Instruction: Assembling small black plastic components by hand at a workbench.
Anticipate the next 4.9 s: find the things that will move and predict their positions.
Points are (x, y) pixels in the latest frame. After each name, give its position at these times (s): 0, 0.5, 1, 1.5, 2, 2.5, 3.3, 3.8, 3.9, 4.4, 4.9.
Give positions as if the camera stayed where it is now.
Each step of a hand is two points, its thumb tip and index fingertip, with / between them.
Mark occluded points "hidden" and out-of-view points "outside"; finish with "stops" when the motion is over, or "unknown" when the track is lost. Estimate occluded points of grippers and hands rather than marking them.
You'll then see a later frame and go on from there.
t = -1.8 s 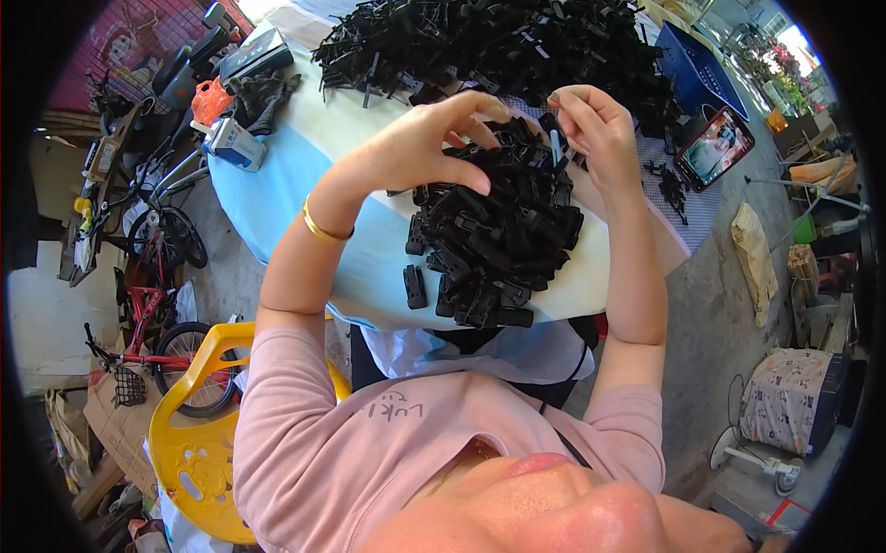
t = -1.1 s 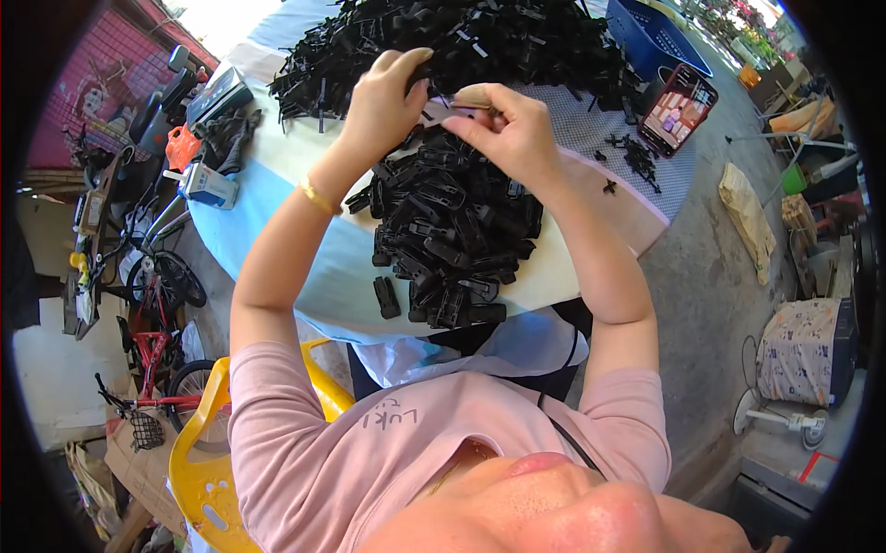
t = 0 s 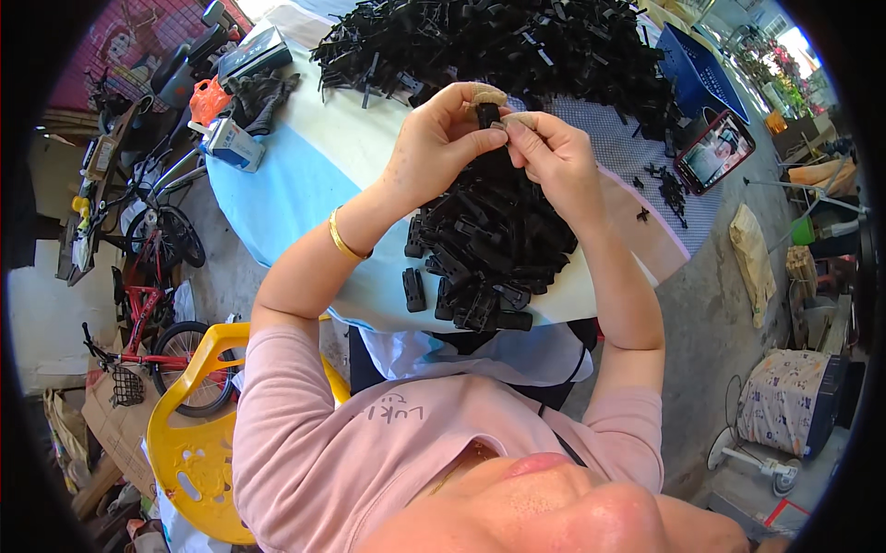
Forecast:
thin metal tool with light blue handle: (503, 126) (517, 126) (562, 124) (526, 154) (517, 141) (547, 150) (520, 139) (527, 127) (534, 128) (506, 128) (523, 120)
black plastic housing: (487, 115) (491, 109) (519, 131) (495, 120) (485, 129) hidden hidden hidden hidden hidden hidden
black plastic housing: hidden hidden hidden hidden hidden hidden (476, 122) (497, 120) (500, 122) (490, 117) (490, 122)
left hand: (500, 137)/(502, 100) (501, 128)/(497, 85) (483, 152)/(501, 106) (497, 136)/(488, 130) (500, 141)/(495, 123) (471, 108)/(481, 63) (490, 128)/(497, 111) (506, 149)/(507, 88) (504, 150)/(507, 94) (505, 137)/(499, 103) (503, 142)/(492, 87)
right hand: (511, 127)/(498, 123) (521, 119)/(513, 109) (531, 129)/(528, 107) (522, 127)/(513, 111) (512, 132)/(507, 139) (562, 102)/(547, 104) (507, 141)/(506, 120) (508, 130)/(516, 122) (510, 127)/(514, 121) (512, 130)/(499, 126) (515, 128)/(511, 116)

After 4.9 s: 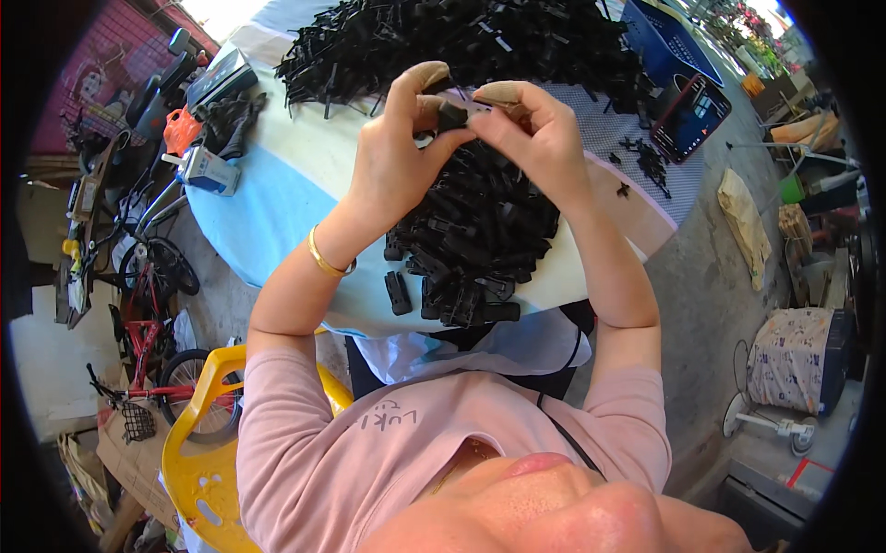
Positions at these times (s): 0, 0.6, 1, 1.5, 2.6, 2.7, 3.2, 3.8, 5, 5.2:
thin metal tool with light blue handle: (485, 111) (496, 128) (494, 157) (476, 123) (514, 97) (502, 113) (476, 118) (483, 146) (500, 154) (497, 156)
black plastic housing: (451, 118) (462, 150) (457, 113) (447, 129) hidden hidden hidden hidden hidden hidden
black plastic housing: hidden hidden hidden hidden (456, 64) (464, 100) (460, 108) (445, 118) (470, 119) (460, 113)
left hand: (467, 136)/(449, 83) (447, 164)/(457, 147) (460, 131)/(452, 113) (459, 138)/(451, 112) (447, 41)/(445, 22) (467, 80)/(467, 62) (470, 131)/(474, 85) (467, 127)/(463, 97) (470, 137)/(468, 110) (469, 128)/(464, 100)
right hand: (477, 121)/(473, 108) (482, 141)/(474, 121) (486, 117)/(479, 120) (474, 127)/(466, 136) (492, 104)/(500, 84) (486, 118)/(492, 100) (479, 119)/(473, 114) (478, 120)/(466, 120) (497, 110)/(487, 108) (485, 119)/(482, 122)

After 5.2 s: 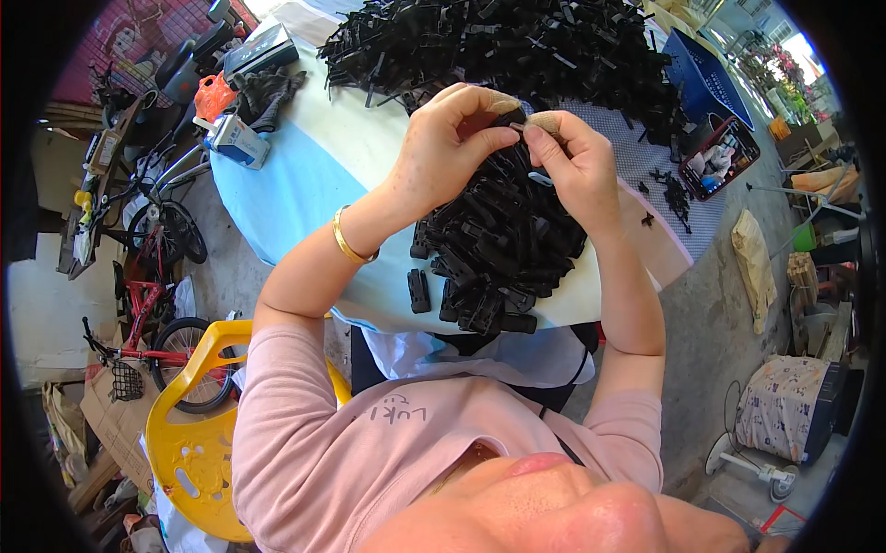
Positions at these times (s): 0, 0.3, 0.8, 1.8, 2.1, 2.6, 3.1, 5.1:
thin metal tool with light blue handle: (537, 170) (536, 172) (583, 155) (521, 134) (529, 144) (520, 130) (545, 128) (552, 110)
black plastic housing: (507, 122) (502, 126) (497, 144) hidden hidden hidden hidden hidden
black plastic housing: hidden hidden hidden (484, 92) (496, 99) (485, 122) (481, 102) (498, 189)
left hand: (514, 138)/(512, 110) (515, 140)/(510, 116) (527, 164)/(530, 126) (467, 82)/(493, 60) (496, 116)/(494, 82) (507, 131)/(504, 109) (465, 81)/(492, 71) (517, 211)/(529, 181)
right hand: (531, 132)/(526, 134) (526, 136)/(522, 142) (579, 79)/(577, 74) (505, 132)/(512, 116) (536, 113)/(526, 109) (519, 125)/(514, 134) (513, 136)/(530, 118) (553, 111)/(559, 104)

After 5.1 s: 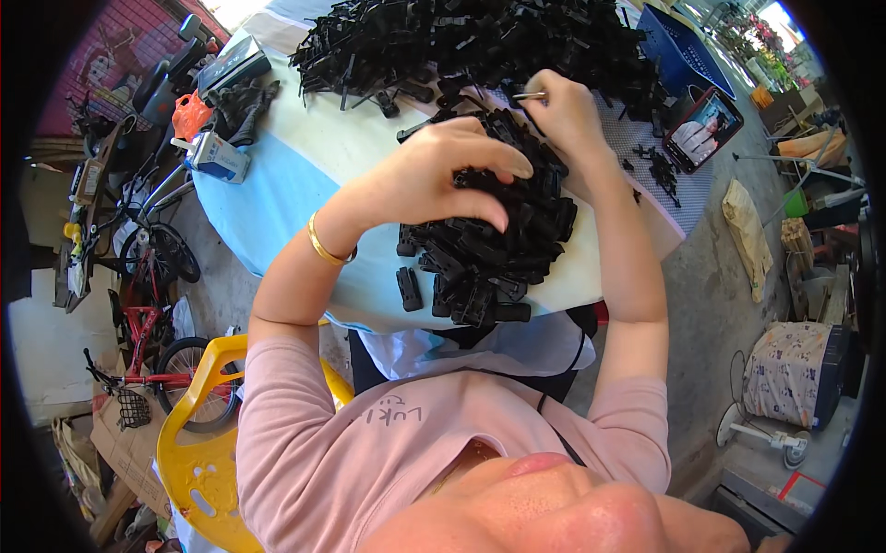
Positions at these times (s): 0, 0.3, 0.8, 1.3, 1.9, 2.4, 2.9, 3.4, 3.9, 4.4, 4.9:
thin metal tool with light blue handle: (527, 95) (491, 102) (508, 110) (508, 111) (483, 111) (506, 132) (529, 119) (510, 145) (505, 138) (552, 156) (579, 102)
black plastic housing: hidden (447, 101) (457, 94) (476, 112) (465, 105) (461, 103) (487, 140) (478, 112) (476, 112) (486, 129) hidden
left hand: (499, 200)/(508, 169) (451, 110)/(444, 87) (447, 80)/(449, 69) (487, 139)/(490, 89) (485, 122)/(477, 90) (478, 119)/(467, 74) (460, 172)/(484, 90) (479, 125)/(471, 117) (480, 129)/(478, 101) (494, 144)/(488, 110) (521, 193)/(520, 157)
right hand: (528, 97)/(534, 89) (491, 107)/(496, 99) (481, 118)/(484, 104) (480, 112)/(485, 101) (491, 114)/(480, 121) (493, 107)/(482, 106) (510, 131)/(500, 112) (510, 108)/(499, 102) (499, 120)/(495, 127) (540, 84)/(537, 80) (583, 43)/(583, 52)

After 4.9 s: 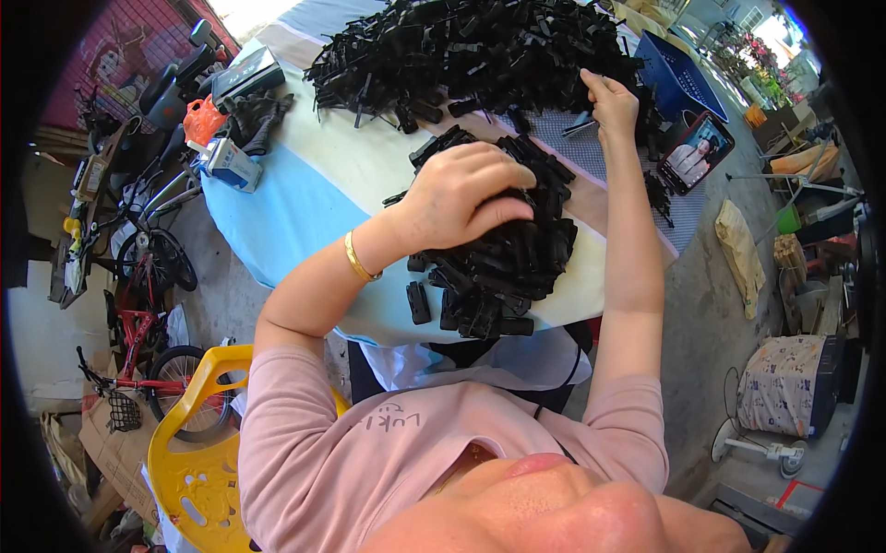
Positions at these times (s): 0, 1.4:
thin metal tool with light blue handle: (579, 127) (505, 127)
left hand: (528, 212)/(528, 179) (490, 145)/(491, 96)
right hand: (585, 71)/(584, 79) (482, 136)/(487, 119)

